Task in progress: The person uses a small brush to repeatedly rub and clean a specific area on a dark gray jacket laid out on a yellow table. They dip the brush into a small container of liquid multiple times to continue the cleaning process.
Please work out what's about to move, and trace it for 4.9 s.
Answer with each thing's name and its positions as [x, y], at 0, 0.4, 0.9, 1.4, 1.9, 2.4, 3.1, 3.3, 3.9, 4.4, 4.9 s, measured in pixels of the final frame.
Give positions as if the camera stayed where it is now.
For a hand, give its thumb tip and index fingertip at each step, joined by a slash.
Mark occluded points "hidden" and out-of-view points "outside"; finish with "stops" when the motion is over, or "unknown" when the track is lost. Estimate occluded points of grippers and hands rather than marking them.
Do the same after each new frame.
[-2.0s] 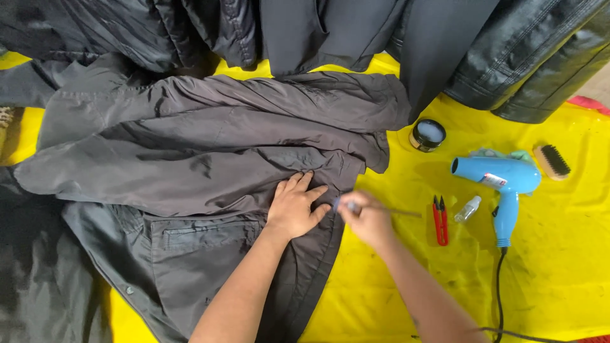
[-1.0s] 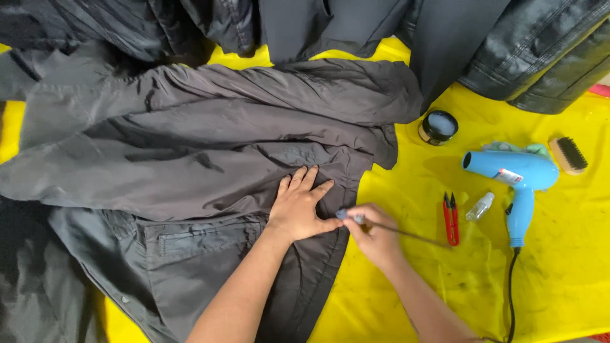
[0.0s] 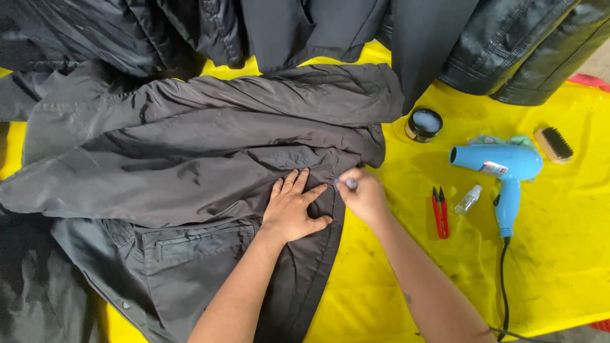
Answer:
thin long-handled brush with small blue-gray wad: [355, 184] [396, 211] [379, 223] [362, 192] [369, 213] [356, 217] [350, 186] [350, 167] [356, 175] [351, 164] [407, 211]
left hand: [329, 221]/[325, 187] [331, 223]/[325, 187] [330, 221]/[325, 187] [330, 222]/[325, 187] [330, 221]/[325, 186] [328, 217]/[329, 188] [329, 220]/[327, 194] [329, 219]/[328, 193] [324, 218]/[327, 192] [324, 215]/[327, 191] [327, 193]/[327, 174]
right hand: [339, 185]/[342, 181] [351, 202]/[349, 197] [337, 211]/[338, 202] [334, 188]/[339, 182] [334, 207]/[338, 200] [335, 216]/[340, 208] [333, 201]/[336, 199] [333, 187]/[338, 185] [336, 190]/[340, 189] [333, 180]/[338, 177] [353, 205]/[357, 198]

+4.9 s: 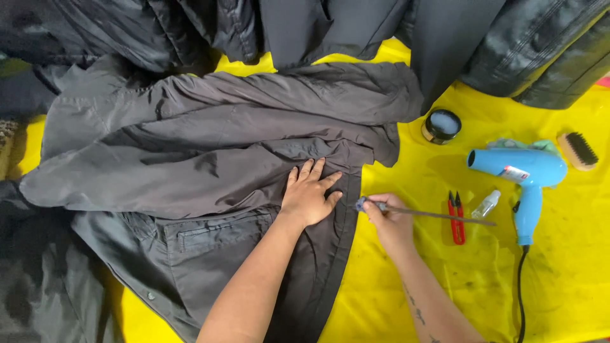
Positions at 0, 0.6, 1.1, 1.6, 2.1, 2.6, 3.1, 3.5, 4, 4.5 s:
thin long-handled brush with small blue-gray wad: [421, 213] [402, 218] [404, 294] [375, 252] [376, 281] [367, 237] [376, 245] [373, 243] [367, 259] [344, 252]
dark gray jacket: [223, 176] [222, 190] [212, 184] [210, 180] stops
left hand: [340, 192]/[340, 174] [343, 223]/[346, 214] [332, 223]/[333, 204] [326, 196]/[324, 180] [318, 195]/[323, 183] [319, 196]/[320, 183] [326, 205]/[322, 184] [326, 204]/[321, 185] [329, 216]/[323, 192] [326, 227]/[323, 200]
right hand: [365, 206]/[369, 199] [358, 204]/[365, 197] [351, 270]/[354, 267] [332, 244]/[336, 236] [328, 264]/[333, 261] [329, 249]/[334, 244] [331, 246]/[334, 242] [330, 248]/[334, 243] [327, 254]/[331, 253] [332, 250]/[332, 256]

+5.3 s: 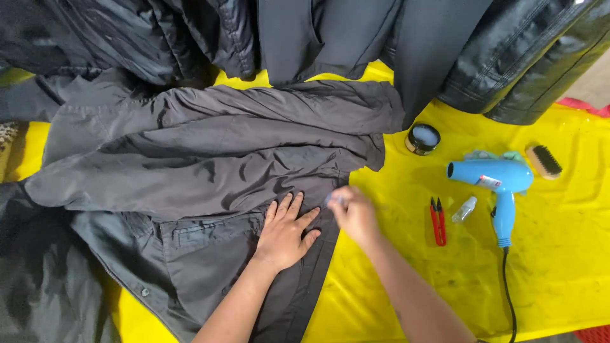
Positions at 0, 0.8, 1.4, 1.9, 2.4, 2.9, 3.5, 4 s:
thin long-handled brush with small blue-gray wad: [343, 203] [387, 214] [375, 251] [368, 255] [378, 230] [382, 225] [376, 216] [374, 218]
left hand: [318, 231]/[317, 211] [332, 230]/[340, 218] [333, 202]/[337, 191] [333, 202]/[338, 189] [334, 202]/[338, 188] [330, 199]/[332, 187] [326, 199]/[328, 189] [327, 200]/[327, 190]
right hand: [328, 202]/[334, 197] [352, 196]/[356, 190] [331, 241]/[333, 235] [328, 238]/[331, 230] [335, 225]/[338, 217] [337, 228]/[337, 222] [336, 211]/[338, 204] [336, 217]/[337, 211]

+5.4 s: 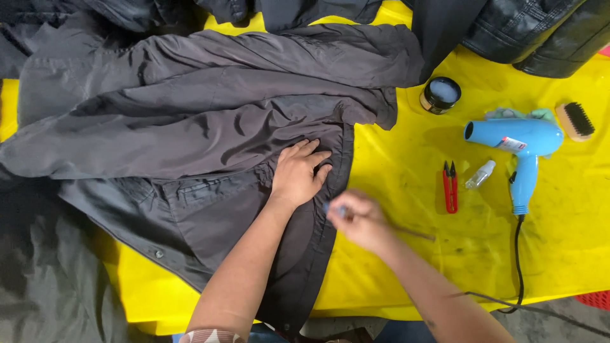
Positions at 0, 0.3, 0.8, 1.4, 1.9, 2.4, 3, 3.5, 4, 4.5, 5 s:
thin long-handled brush with small blue-gray wad: [376, 222] [370, 199] [374, 219] [382, 221] [429, 212] [416, 218] [392, 210] [412, 242] [397, 189] [395, 232] [396, 208]
dark gray jacket: [212, 147] [212, 147] [212, 147] [212, 147] [208, 161] [201, 172] [207, 167] stops
left hand: [329, 166]/[328, 153] [328, 165]/[328, 154] [330, 164]/[329, 149] [334, 167]/[332, 149] [321, 242]/[326, 218] [337, 252]/[341, 234] [351, 236]/[348, 190] [351, 248]/[354, 193] [344, 258]/[352, 194] stops
right hand: [330, 216]/[332, 208] [330, 186]/[333, 182] [324, 218]/[327, 213] [343, 206]/[345, 200] [384, 183]/[385, 181] [365, 196]/[371, 186] [355, 195]/[360, 188] [360, 225]/[362, 219] [360, 187]/[367, 180] [346, 242]/[347, 233] [354, 211]/[360, 202]

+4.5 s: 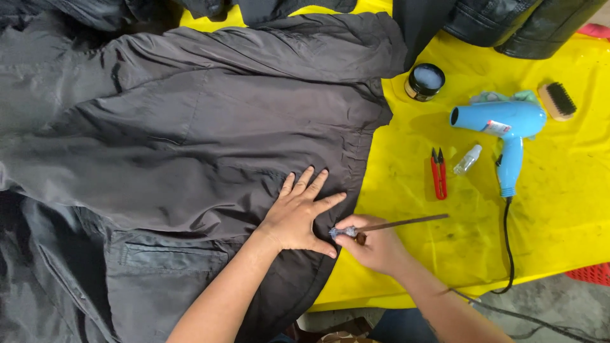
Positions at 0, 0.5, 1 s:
thin long-handled brush with small blue-gray wad: [385, 226] [385, 201] [372, 192]
right hand: [336, 240]/[336, 230] [343, 208]/[348, 197] [341, 202]/[346, 200]

